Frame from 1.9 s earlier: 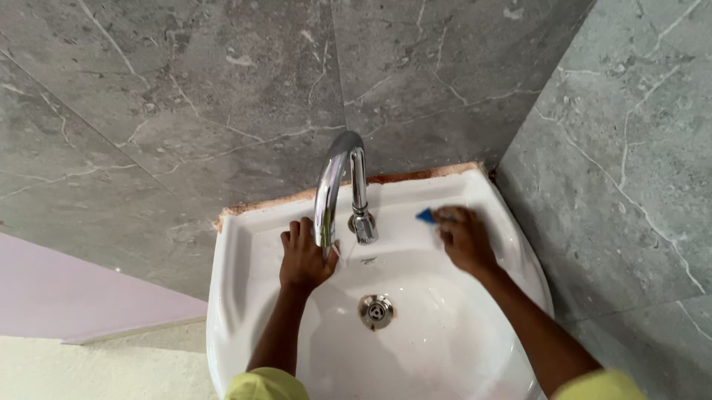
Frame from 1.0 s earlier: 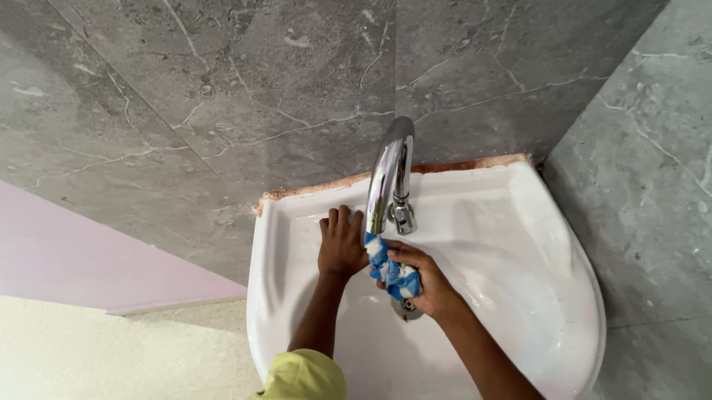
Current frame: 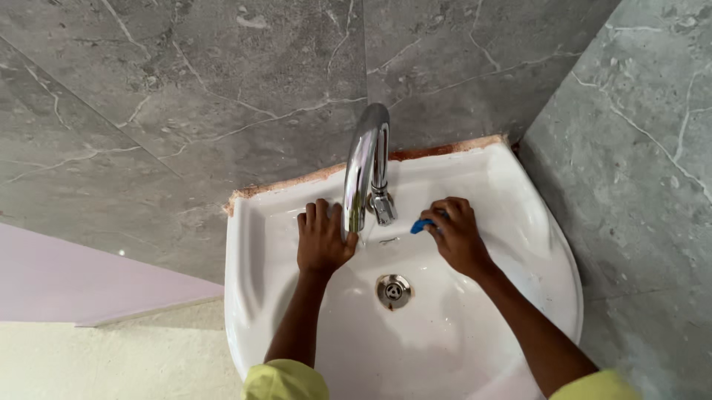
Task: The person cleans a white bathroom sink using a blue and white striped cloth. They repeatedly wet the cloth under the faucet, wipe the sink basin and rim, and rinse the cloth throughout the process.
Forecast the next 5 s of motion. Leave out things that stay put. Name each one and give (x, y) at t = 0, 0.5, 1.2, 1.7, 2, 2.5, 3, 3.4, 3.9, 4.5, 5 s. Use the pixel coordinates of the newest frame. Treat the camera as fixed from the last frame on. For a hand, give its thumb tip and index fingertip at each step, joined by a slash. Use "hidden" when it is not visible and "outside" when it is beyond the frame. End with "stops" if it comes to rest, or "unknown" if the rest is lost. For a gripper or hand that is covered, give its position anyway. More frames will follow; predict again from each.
blue and white striped cloth: (424, 224) (481, 239) (512, 183) (519, 236) (500, 158) (513, 189) (510, 244) (536, 236) (532, 234) (499, 266) (454, 270)
left hand: (352, 232)/(336, 211) (351, 229)/(335, 208) (352, 222)/(332, 206) (351, 219)/(332, 206) (351, 221)/(333, 204) (349, 220)/(333, 202) (345, 218)/(328, 201) (349, 215)/(332, 203) (344, 223)/(327, 221) stops
right hand: (429, 230)/(428, 220) (486, 249)/(476, 239) (546, 205)/(510, 187) (551, 261)/(522, 236) (536, 173)/(498, 155) (539, 208)/(508, 183) (537, 267)/(509, 243) (557, 250)/(531, 238) (548, 252)/(524, 237) (518, 285)/(522, 285) (462, 300)/(457, 284)

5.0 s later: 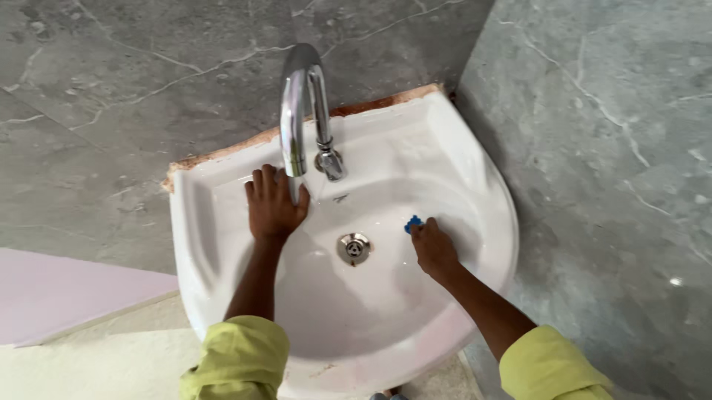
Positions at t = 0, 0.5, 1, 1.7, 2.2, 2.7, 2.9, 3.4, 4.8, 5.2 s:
blue and white striped cloth: (414, 224) (365, 251) (338, 228) (333, 219) (327, 208) (326, 215) (342, 216) (353, 207) (369, 200) (362, 210)
curved chrome faucet spout: (296, 93) (296, 93) (296, 93) (296, 93) (296, 93) (301, 114) (319, 108) (292, 117) stops
left hand: (301, 187)/(283, 174) (305, 190)/(286, 177) (305, 190)/(288, 181) (306, 188)/(287, 179) (271, 171)/(275, 154) (296, 148)/(311, 131) (346, 144)/(348, 150) (335, 196)/(333, 175) (325, 173)/(336, 176) (326, 195)/(334, 180)
right hand: (424, 252)/(417, 237) (373, 253)/(366, 231) (340, 227)/(327, 216) (330, 205)/(323, 207) (320, 187)/(309, 186) (319, 180)/(312, 184) (325, 172)/(325, 176) (356, 199)/(352, 154) (357, 166)/(355, 161) (366, 188)/(348, 162)

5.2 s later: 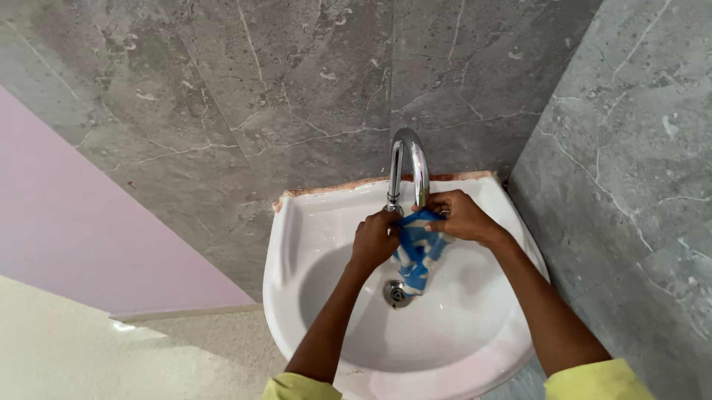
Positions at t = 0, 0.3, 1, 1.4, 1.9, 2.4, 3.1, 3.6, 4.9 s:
blue and white striped cloth: (417, 247) (415, 242) (390, 238) (420, 235) (444, 232) (413, 218) (423, 216) (421, 217) (402, 213)
left hand: (392, 231)/(400, 221) (392, 238)/(398, 223) (366, 201)/(370, 213) (374, 207)/(372, 217) (397, 201)/(398, 211) (365, 183)/(363, 199) (372, 172)/(371, 188) (368, 171)/(365, 187) (347, 163)/(350, 181)
right hand: (425, 228)/(414, 207) (424, 225)/(423, 205) (447, 208)/(448, 215) (459, 191)/(456, 197) (485, 183)/(486, 187) (455, 176)/(457, 181) (463, 172)/(465, 176) (459, 168)/(464, 172) (448, 168)/(448, 171)

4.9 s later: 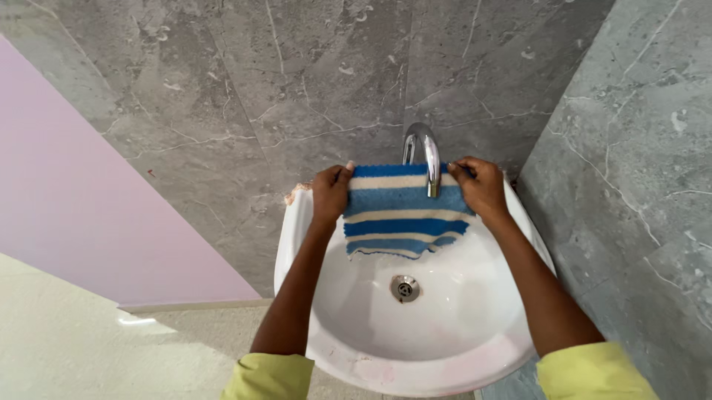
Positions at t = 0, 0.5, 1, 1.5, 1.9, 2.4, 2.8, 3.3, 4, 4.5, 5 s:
blue and white striped cloth: (405, 211) (417, 215) (408, 249) (399, 243) (420, 232) (407, 213) (422, 225) (420, 224) (419, 226) (433, 215) hidden
left hand: (352, 163)/(354, 180) (361, 186)/(360, 198) (419, 227)/(409, 216) (396, 206)/(404, 204) (408, 219)/(405, 205) (397, 208)/(393, 191) (413, 248)/(386, 199) (418, 245)/(410, 221) (408, 218)/(416, 199) (437, 226)/(442, 188) (424, 202)/(403, 183)
right hand: (449, 167)/(450, 170) (467, 187)/(478, 186) (426, 230)/(409, 219) (417, 230)/(416, 217) (421, 212)/(426, 204) (404, 243)/(412, 209) (419, 229)/(417, 203) (417, 220)/(433, 210) (430, 220)/(421, 228) (448, 200)/(438, 192) (424, 208)/(408, 210)

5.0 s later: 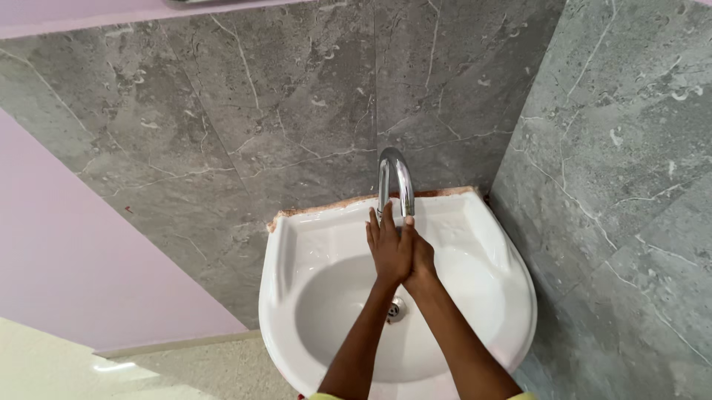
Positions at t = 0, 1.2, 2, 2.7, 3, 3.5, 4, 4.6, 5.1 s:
blue and white striped cloth: hidden (404, 235) (404, 240) (427, 281) (437, 290) (419, 279) (413, 279) (450, 288) (501, 269)
left hand: (409, 222)/(389, 203) (388, 216)/(384, 209) (384, 218)/(382, 213) (385, 222)/(383, 216) (396, 253)/(392, 223) (392, 264)/(390, 238) (406, 259)/(403, 252) (448, 275)/(439, 276) (462, 236)/(456, 241)
right hand: (411, 228)/(395, 230) (419, 204)/(400, 215) (404, 220)/(401, 220) (420, 268)/(419, 269) (430, 270)/(430, 275) (422, 257)/(416, 274) (418, 256)/(411, 253) (451, 304)/(454, 280) (527, 287)/(524, 269)

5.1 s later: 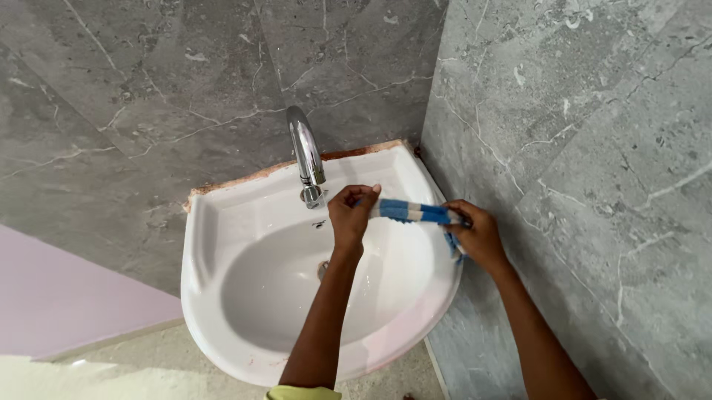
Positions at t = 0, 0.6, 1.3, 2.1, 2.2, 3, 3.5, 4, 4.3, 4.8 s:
blue and white striped cloth: (421, 214) (442, 235) (402, 197) (426, 250) (427, 257) (421, 285) (426, 257) (429, 282) (415, 300) (424, 277)
left hand: (378, 188)/(374, 192) (407, 238)/(408, 218) (378, 190)/(378, 189) (419, 247)/(413, 239) (421, 254)/(416, 247) (422, 275)/(410, 277) (436, 251)/(406, 243) (434, 276)/(410, 254) (420, 296)/(406, 284) (432, 279)/(420, 267)
right hand: (447, 228)/(444, 211) (440, 210)/(430, 216) (421, 185)/(414, 175) (441, 248)/(434, 237) (446, 254)/(438, 241) (430, 287)/(432, 275) (446, 255)/(442, 241) (438, 282)/(442, 271) (420, 305)/(428, 291) (429, 294)/(435, 266)

